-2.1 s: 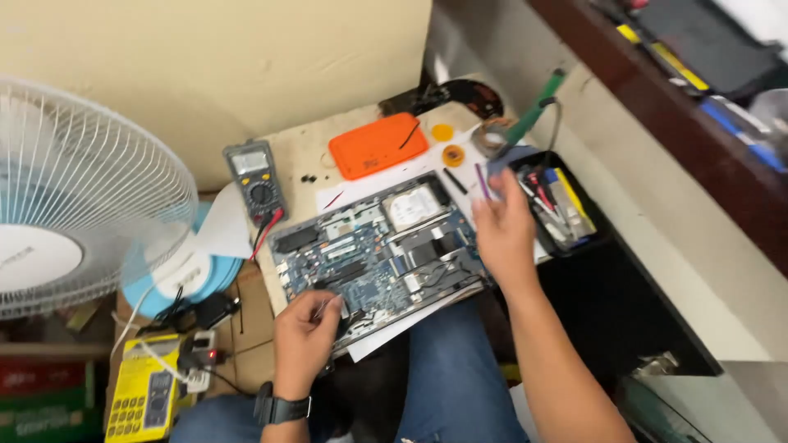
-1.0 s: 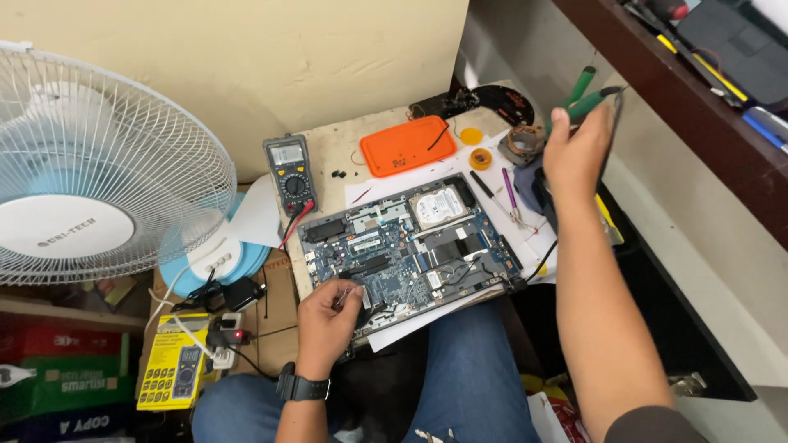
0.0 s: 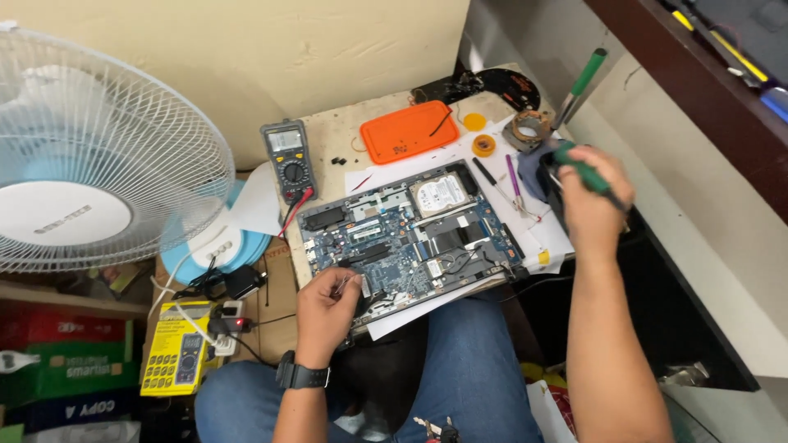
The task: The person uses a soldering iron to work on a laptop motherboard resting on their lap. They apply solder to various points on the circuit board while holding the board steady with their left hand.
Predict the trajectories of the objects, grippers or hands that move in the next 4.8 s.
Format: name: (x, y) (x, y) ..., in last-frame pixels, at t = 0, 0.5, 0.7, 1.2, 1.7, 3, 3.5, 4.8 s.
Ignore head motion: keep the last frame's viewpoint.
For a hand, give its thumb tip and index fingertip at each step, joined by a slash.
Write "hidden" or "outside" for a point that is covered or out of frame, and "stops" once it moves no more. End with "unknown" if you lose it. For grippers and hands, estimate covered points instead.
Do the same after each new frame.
green-handled soldering iron: (574, 165) (558, 175) (571, 153) (576, 153) (565, 155) (557, 175) (572, 158) (590, 145)
right hand: (567, 166)/(572, 152) (554, 172)/(555, 164) (565, 149)/(568, 140) (575, 148)/(574, 144) (559, 149)/(559, 144) (553, 175)/(548, 167) (578, 145)/(575, 153) (589, 148)/(599, 140)

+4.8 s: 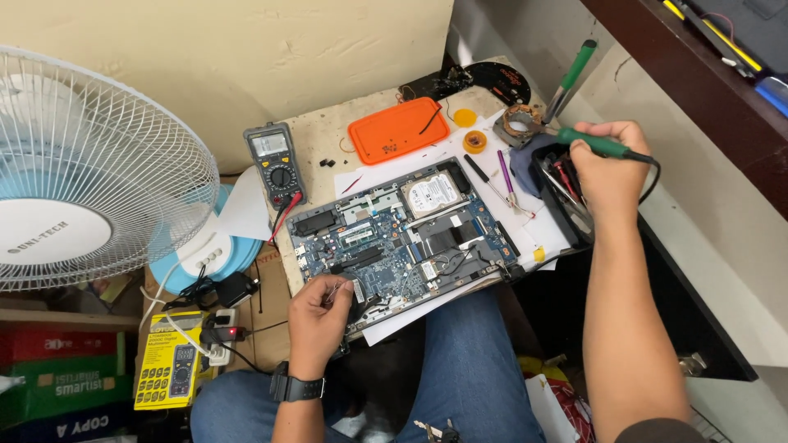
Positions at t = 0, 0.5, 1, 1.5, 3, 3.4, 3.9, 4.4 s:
green-handled soldering iron: (581, 139) (596, 151) (593, 156) (548, 140) (538, 138) stops
right hand: (581, 141)/(591, 133) (615, 140)/(622, 142) (620, 140)/(604, 152) (538, 133)/(546, 135) (528, 129)/(535, 137) stops

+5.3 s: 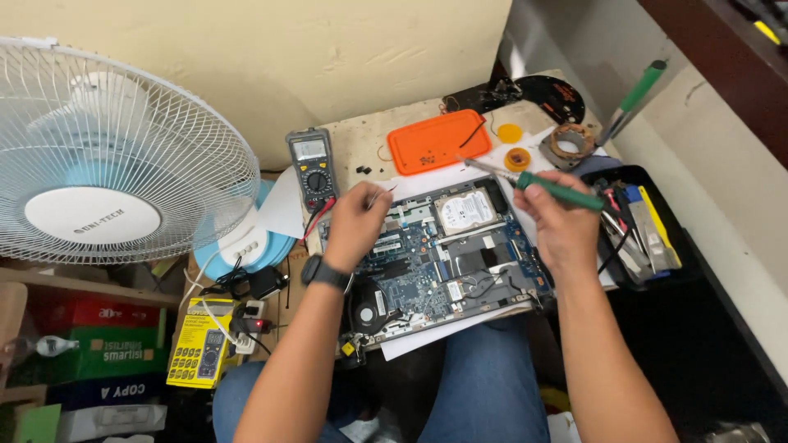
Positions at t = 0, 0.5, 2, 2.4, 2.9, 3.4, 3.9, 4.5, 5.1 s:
green-handled soldering iron: (537, 183) (526, 187) (517, 184) stops
thin piece of solder wire: (387, 191) (411, 176) (420, 172) stops
left hand: (389, 194)/(389, 198) (411, 178)/(411, 179) stops
right hand: (531, 183)/(544, 173) (529, 176)/(534, 188) (514, 172)/(520, 182) stops

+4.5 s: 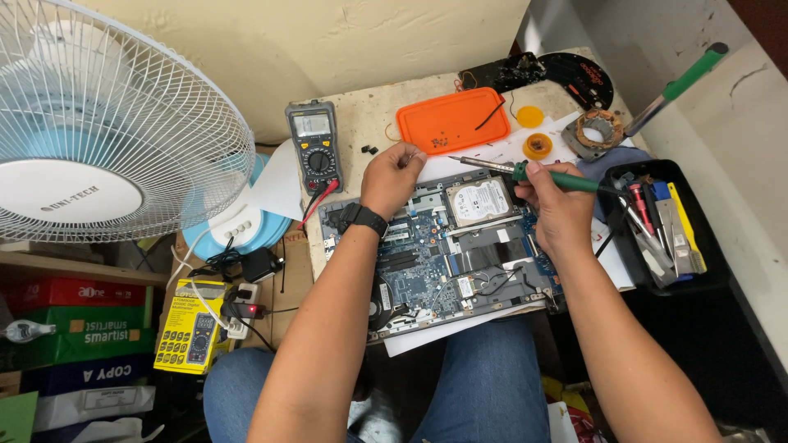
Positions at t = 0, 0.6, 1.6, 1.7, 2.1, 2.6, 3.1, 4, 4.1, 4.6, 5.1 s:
green-handled soldering iron: (534, 175) (533, 174) (536, 173) (539, 173) (539, 173) (537, 173) (535, 173) (536, 174) (536, 174) (536, 173) (551, 170)
right hand: (532, 161)/(537, 172) (532, 161)/(536, 171) (538, 158)/(540, 174) (542, 157)/(542, 177) (545, 152)/(542, 177) (542, 153)/(540, 178) (541, 153)/(539, 177) (542, 153)/(539, 177) (541, 153)/(538, 177) (542, 153)/(539, 177) (557, 154)/(558, 167)

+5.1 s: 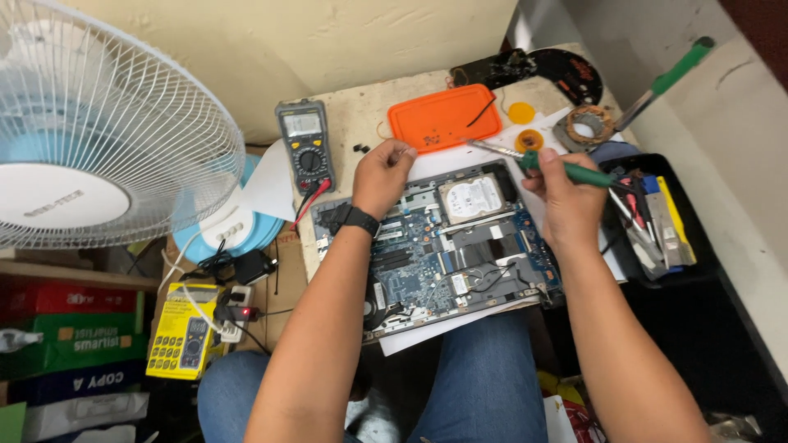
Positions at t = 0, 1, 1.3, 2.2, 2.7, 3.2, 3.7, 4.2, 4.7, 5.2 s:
green-handled soldering iron: (542, 165) (646, 162) (668, 134) (654, 127) (647, 133) (640, 129) (636, 135) (656, 135) (654, 137) (671, 146)
right hand: (547, 149)/(549, 162) (640, 158)/(647, 156) (668, 115)/(674, 132) (648, 113)/(654, 119) (633, 128)/(645, 117) (625, 128)/(640, 116) (622, 133)/(635, 120) (642, 131)/(652, 122) (646, 123)/(652, 126) (664, 130)/(667, 137)

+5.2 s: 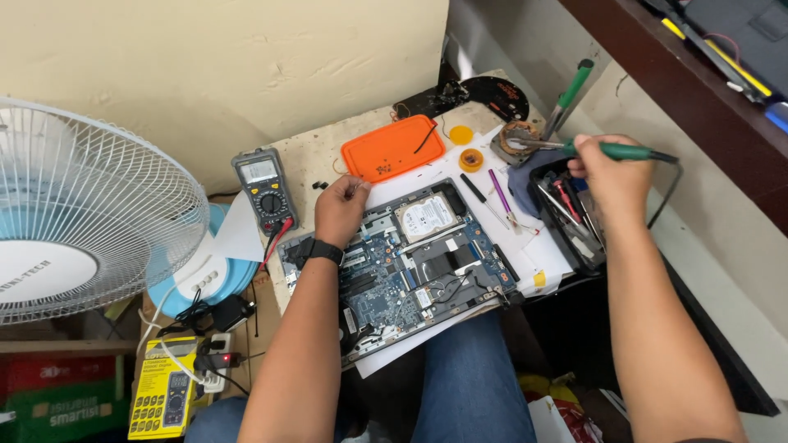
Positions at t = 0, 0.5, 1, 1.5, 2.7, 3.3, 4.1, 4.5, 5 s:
green-handled soldering iron: (586, 148) (580, 148) (574, 147) (528, 173) (535, 189) (543, 183) (556, 171) (563, 168) (562, 158)
right hand: (577, 135)/(582, 141) (574, 134)/(575, 142) (565, 136)/(575, 139) (518, 174)/(518, 161) (527, 187)/(529, 172) (530, 178)/(539, 166) (546, 162)/(551, 154) (550, 164)/(556, 156) (547, 157)/(552, 148)

